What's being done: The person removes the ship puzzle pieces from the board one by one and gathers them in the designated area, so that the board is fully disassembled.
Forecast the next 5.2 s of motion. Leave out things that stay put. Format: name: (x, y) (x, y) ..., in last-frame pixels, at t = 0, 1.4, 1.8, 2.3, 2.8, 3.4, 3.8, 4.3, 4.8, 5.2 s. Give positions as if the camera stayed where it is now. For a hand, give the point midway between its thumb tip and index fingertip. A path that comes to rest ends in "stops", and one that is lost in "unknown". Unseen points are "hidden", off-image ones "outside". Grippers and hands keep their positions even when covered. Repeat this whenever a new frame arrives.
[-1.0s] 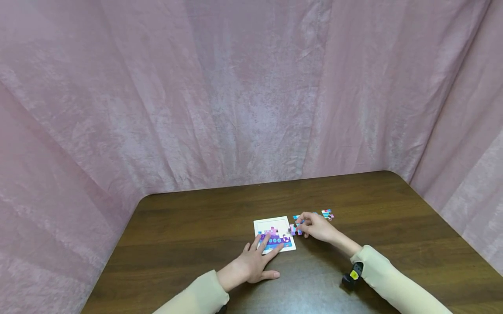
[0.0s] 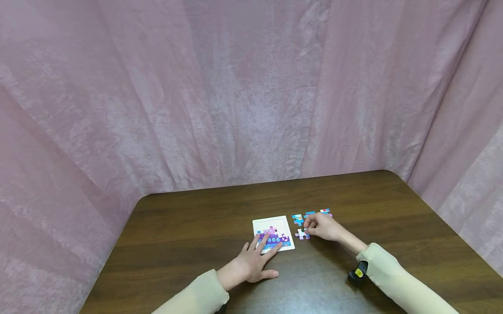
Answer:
pink and purple puzzle piece: (273, 233) (273, 233) (273, 233) (273, 233) (273, 233) (273, 233) (273, 230) (276, 228) (285, 227) (290, 228)
right hand: (304, 230) (295, 226) (290, 229) (283, 232) (282, 233) (274, 231) (274, 228) (276, 225) (284, 222) (289, 222)

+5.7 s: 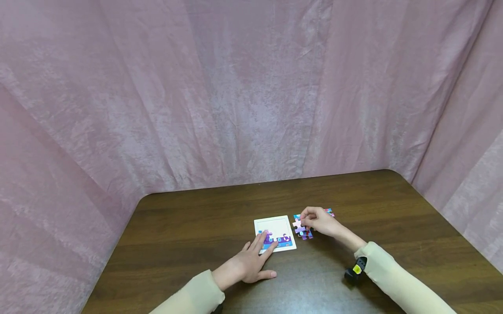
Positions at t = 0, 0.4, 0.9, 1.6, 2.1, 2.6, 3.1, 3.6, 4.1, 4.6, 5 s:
pink and purple puzzle piece: (299, 227) (305, 226) (310, 227) (317, 227) stops
right hand: (298, 220) (304, 220) (310, 220) (316, 221) (318, 223) (319, 223) (319, 221) (311, 221) (299, 225) (284, 236) (280, 237)

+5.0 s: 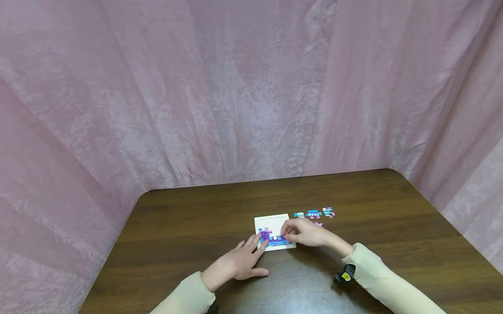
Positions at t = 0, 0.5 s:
right hand: (281, 236) (269, 230)

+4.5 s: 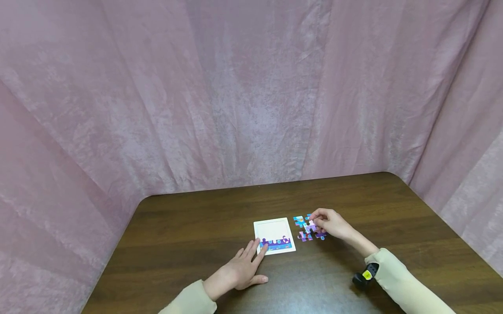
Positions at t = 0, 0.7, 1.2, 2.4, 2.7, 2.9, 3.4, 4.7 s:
purple puzzle piece with teal corner: (311, 227) (326, 225) (333, 227) hidden hidden hidden (335, 228) (335, 228)
right hand: (309, 220) (325, 219) (332, 221) (313, 224) (303, 228) (299, 230) (289, 237) (284, 240)

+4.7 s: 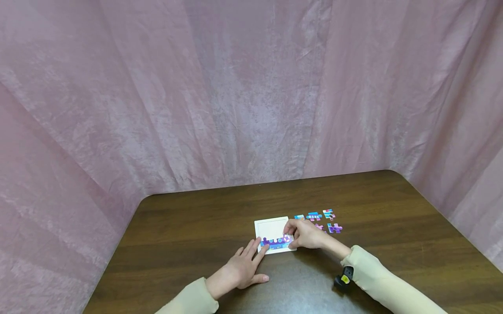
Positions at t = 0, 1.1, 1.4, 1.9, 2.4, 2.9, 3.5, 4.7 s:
blue corner puzzle piece with life ring: (288, 241) (294, 241) (297, 242) (304, 243) (313, 252) stops
right hand: (285, 240) (293, 235) (296, 236) (302, 238) (312, 245) (312, 245) (311, 244) (301, 237)

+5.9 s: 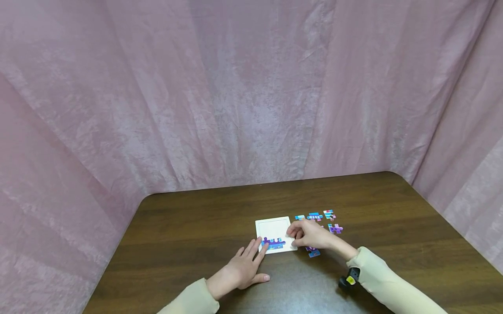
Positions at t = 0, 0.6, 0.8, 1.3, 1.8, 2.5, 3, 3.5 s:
blue puzzle piece with purple stripe: (277, 243) (277, 243) (277, 243) (276, 244) (278, 241) (286, 240) (295, 238) (301, 237)
right hand: (287, 239) (282, 242) (281, 242) (279, 242) (280, 235) (288, 234) (297, 232) (302, 232)

